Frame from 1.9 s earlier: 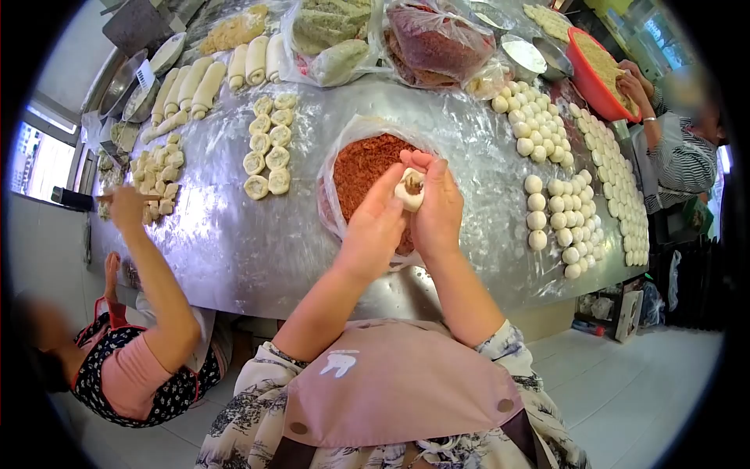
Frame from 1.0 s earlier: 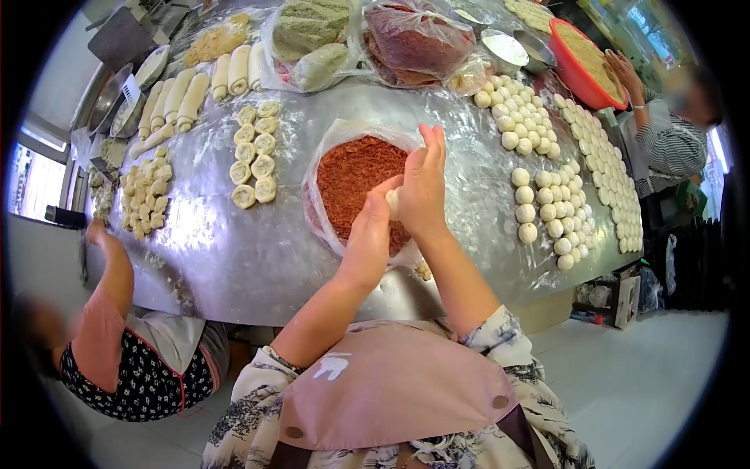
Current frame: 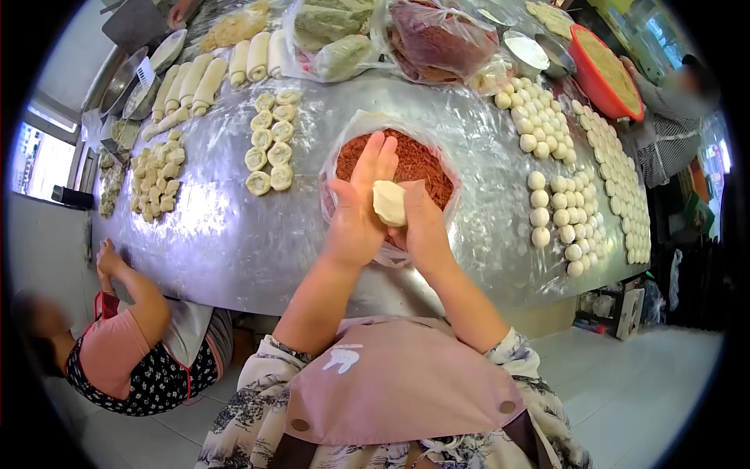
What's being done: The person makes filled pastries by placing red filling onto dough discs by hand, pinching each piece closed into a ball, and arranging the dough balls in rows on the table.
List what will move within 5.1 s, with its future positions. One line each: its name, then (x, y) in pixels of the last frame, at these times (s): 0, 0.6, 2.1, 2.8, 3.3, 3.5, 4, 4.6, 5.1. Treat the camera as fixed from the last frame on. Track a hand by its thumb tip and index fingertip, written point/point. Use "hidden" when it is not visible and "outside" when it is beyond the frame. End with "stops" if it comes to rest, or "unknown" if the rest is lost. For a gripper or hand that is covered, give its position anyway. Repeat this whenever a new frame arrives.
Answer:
pale dough piece: (390, 203) (404, 218) (543, 256) stops
pale dough piece: (258, 183) (258, 183) (259, 180) (333, 189) (390, 195) (386, 199) (382, 191) (394, 199) (399, 208)
left hand: (343, 170)/(394, 148) (392, 186)/(418, 181) (262, 178)/(245, 182) (322, 172)/(343, 162) (376, 170)/(399, 168) (374, 172)/(397, 167) (375, 173)/(388, 168) (398, 191)/(410, 181) (402, 181)/(422, 173)
right hand: (411, 184)/(383, 200) (410, 203)/(392, 193) (491, 214)/(507, 198) (414, 196)/(413, 192) (398, 179)/(402, 171) (393, 189)/(388, 168) (407, 180)/(405, 164) (374, 224)/(391, 171) (404, 182)/(400, 174)

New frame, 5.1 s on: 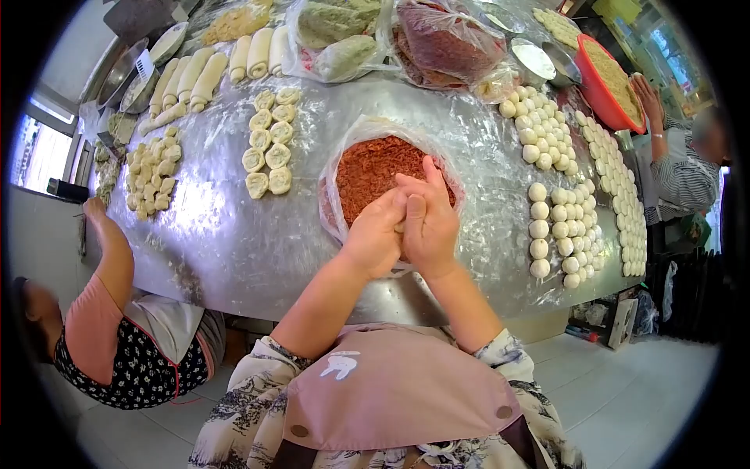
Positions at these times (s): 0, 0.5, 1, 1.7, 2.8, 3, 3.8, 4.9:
pale dough piece: (401, 219) (414, 202) (409, 205) (382, 217) (410, 221) (425, 231) (537, 280) (541, 285)
left hand: (405, 193)/(426, 185) (404, 198)/(417, 180) (349, 193)/(374, 151) (342, 164)/(365, 207) (377, 188)/(414, 188) (405, 196)/(431, 199) (398, 204)/(416, 196) (256, 201)/(234, 197)
right hand: (407, 195)/(404, 186) (451, 169)/(418, 156) (415, 174)/(405, 176) (382, 216)/(415, 175) (419, 213)/(401, 204) (420, 218)/(407, 205) (526, 278)/(545, 277) (523, 266)/(542, 255)

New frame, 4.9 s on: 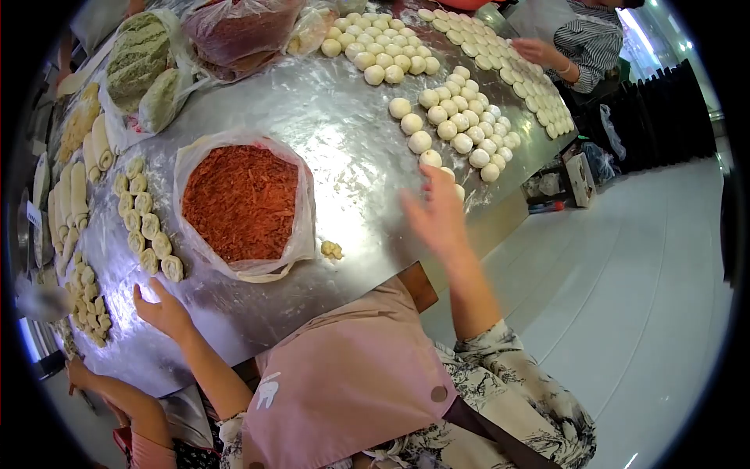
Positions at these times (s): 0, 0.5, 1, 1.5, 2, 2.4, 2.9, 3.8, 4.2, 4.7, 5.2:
pale dough piece: (172, 269) (179, 262) (171, 260) (226, 216) (222, 228) (220, 223) (221, 222) (222, 212) (209, 221) (223, 212) (225, 233)
left hand: (148, 279)/(135, 286) (179, 267)/(174, 273) (162, 258)/(171, 239) (219, 211)/(232, 192) (208, 210)/(227, 194) (215, 207)/(230, 192) (212, 208)/(222, 195) (204, 219)/(215, 183) (208, 219)/(219, 191) (220, 223)/(215, 191) (157, 270)/(173, 200)
right hand: (404, 194)/(423, 170) (228, 211)/(226, 176) (253, 216)/(255, 207) (224, 191)/(232, 190) (219, 227)/(214, 207) (228, 220)/(214, 195) (233, 203)/(224, 184) (226, 178)/(216, 186) (209, 221)/(202, 197) (230, 166)/(213, 170) (210, 197)/(213, 211)

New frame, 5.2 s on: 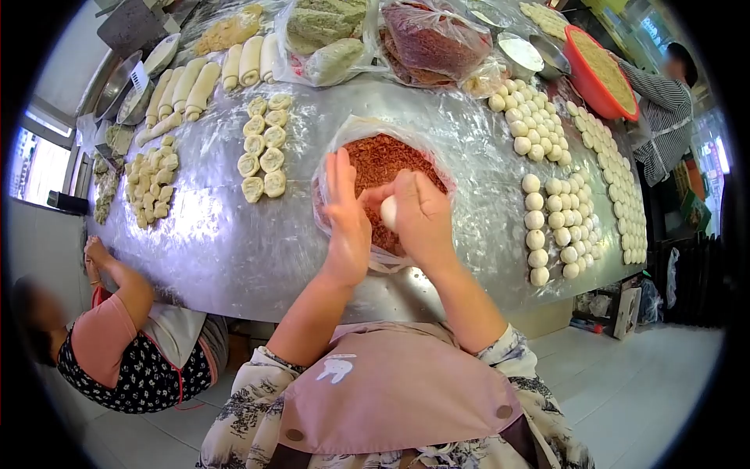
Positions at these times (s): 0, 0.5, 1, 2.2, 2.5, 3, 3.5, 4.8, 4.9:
pale dough piece: (390, 212) (381, 205) (372, 198) (525, 186) (520, 184) (523, 187) (522, 185) (520, 179) (517, 181)
left hand: (323, 206)/(348, 156) (369, 177)/(399, 171) (297, 172)/(355, 140) (367, 188)/(379, 177) (354, 195)/(366, 183) (325, 201)/(337, 186) (298, 219)/(308, 208) (285, 239)/(290, 233) (286, 239)/(291, 233)
right hand: (397, 176)/(384, 188) (406, 184)/(391, 143) (386, 198)/(376, 189) (520, 193)/(528, 178) (517, 193)/(524, 177) (520, 197)/(532, 179) (508, 201)/(520, 184) (509, 196)/(511, 181) (512, 194)/(512, 182)

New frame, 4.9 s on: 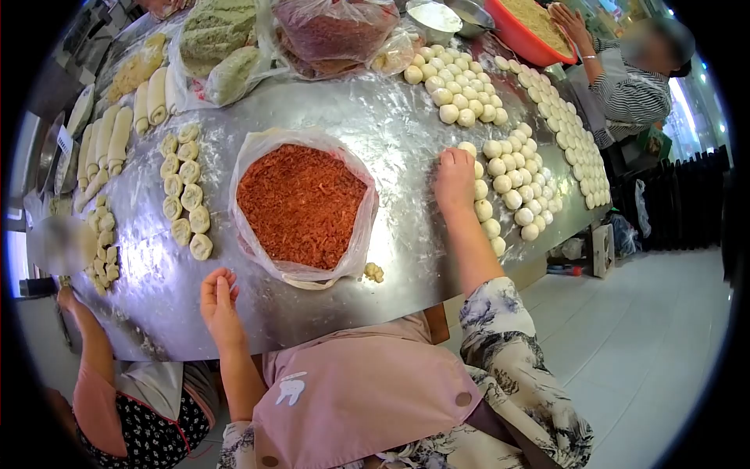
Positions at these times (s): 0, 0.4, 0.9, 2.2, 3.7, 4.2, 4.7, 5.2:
pale dough piece: (200, 246) (200, 246) (200, 246) (291, 214) (289, 215) (295, 208) hidden hidden
left hand: (218, 278)/(222, 269) (224, 278)/(228, 270) (200, 260)/(191, 267) (275, 194)/(294, 181) (296, 207)/(309, 187) (297, 199)/(315, 185) (291, 220)/(303, 181) (262, 214)/(305, 181)
right hand: (445, 169)/(442, 156) (453, 178)/(448, 166) (352, 209)/(352, 186) (285, 205)/(289, 193) (285, 211)/(284, 198) (296, 188)/(295, 182) (295, 186)/(286, 189) (289, 196)/(292, 164)

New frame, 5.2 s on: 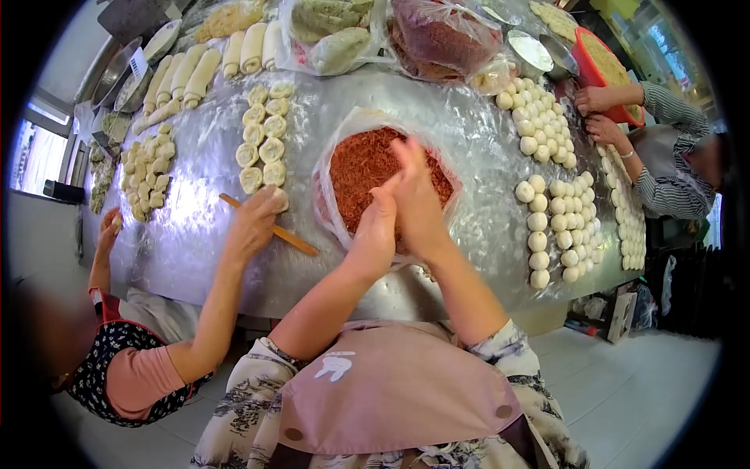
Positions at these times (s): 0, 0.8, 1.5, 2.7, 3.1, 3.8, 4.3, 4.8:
pale dough piece: hidden (380, 194) (394, 204) (529, 214) (528, 209) (523, 210) stops
pale dough piece: (278, 200) (278, 200) (278, 200) (278, 200) (278, 200) (278, 200) (278, 210) (376, 202)
left hand: (375, 182)/(410, 166) (320, 160)/(382, 143) (345, 164)/(395, 164) (380, 191)/(395, 178) (363, 197)/(375, 183) (274, 212)/(254, 210) (281, 205)/(278, 195) (377, 188)/(386, 186)
right hand: (396, 175)/(401, 147) (396, 194)/(383, 186) (425, 186)/(389, 207) (521, 217)/(538, 205) (521, 213)/(538, 205) (509, 193)/(519, 182) (363, 184)/(371, 151) (395, 218)/(395, 211)

